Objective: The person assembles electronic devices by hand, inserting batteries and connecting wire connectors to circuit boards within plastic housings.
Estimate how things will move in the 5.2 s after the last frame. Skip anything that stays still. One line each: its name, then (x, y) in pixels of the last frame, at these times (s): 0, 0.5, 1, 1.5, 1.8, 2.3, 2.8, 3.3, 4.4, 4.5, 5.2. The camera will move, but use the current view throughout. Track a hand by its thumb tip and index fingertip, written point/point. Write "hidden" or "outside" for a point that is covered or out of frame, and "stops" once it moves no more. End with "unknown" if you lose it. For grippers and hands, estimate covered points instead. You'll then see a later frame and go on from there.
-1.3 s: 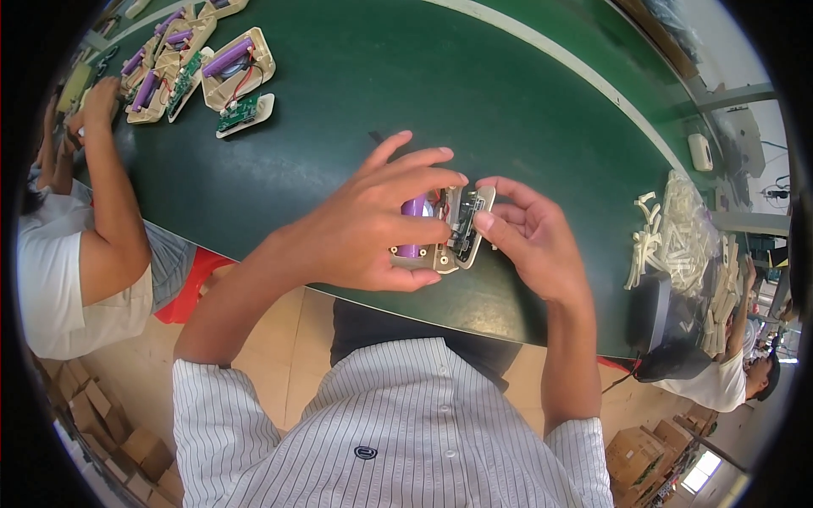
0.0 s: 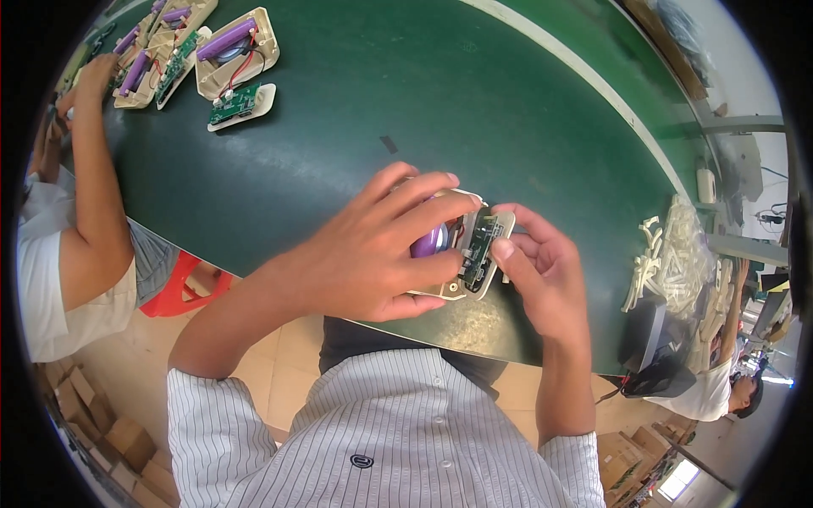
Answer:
left hand: (424, 298)/(440, 265) (429, 297)/(460, 251) (424, 298)/(451, 263) (430, 297)/(468, 248) (430, 298)/(468, 248) (430, 298)/(469, 243) (432, 299)/(475, 235) stops
right hand: (490, 242)/(491, 212) (490, 240)/(491, 207) (481, 250)/(489, 210) (494, 245)/(496, 205) (493, 243)/(493, 205) (487, 248)/(490, 206) (485, 258)/(495, 201) (478, 260)/(490, 203) (482, 252)/(496, 206) (481, 252)/(495, 207) (477, 244)/(477, 267)

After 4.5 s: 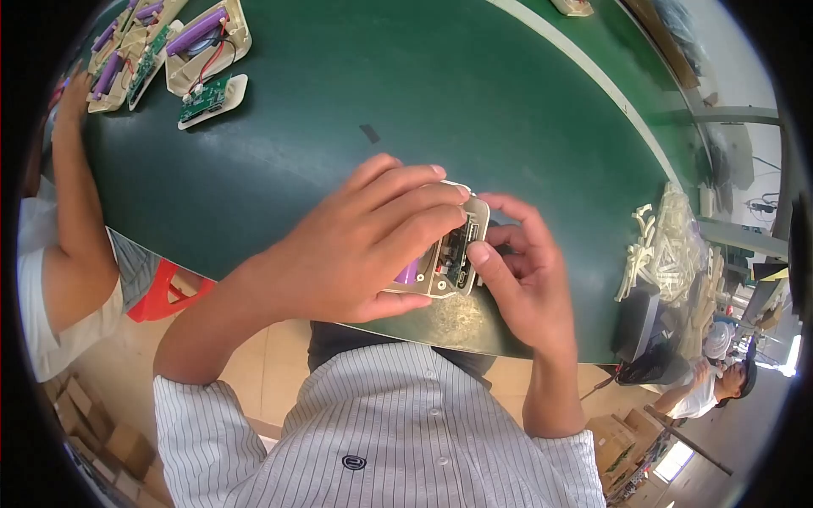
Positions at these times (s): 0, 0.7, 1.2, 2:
left hand: (417, 295)/(466, 221) (417, 294)/(465, 226) (414, 295)/(472, 229) (414, 297)/(478, 233)
right hand: (470, 247)/(484, 199) (467, 239)/(467, 262) (465, 239)/(461, 250) (469, 247)/(475, 209)

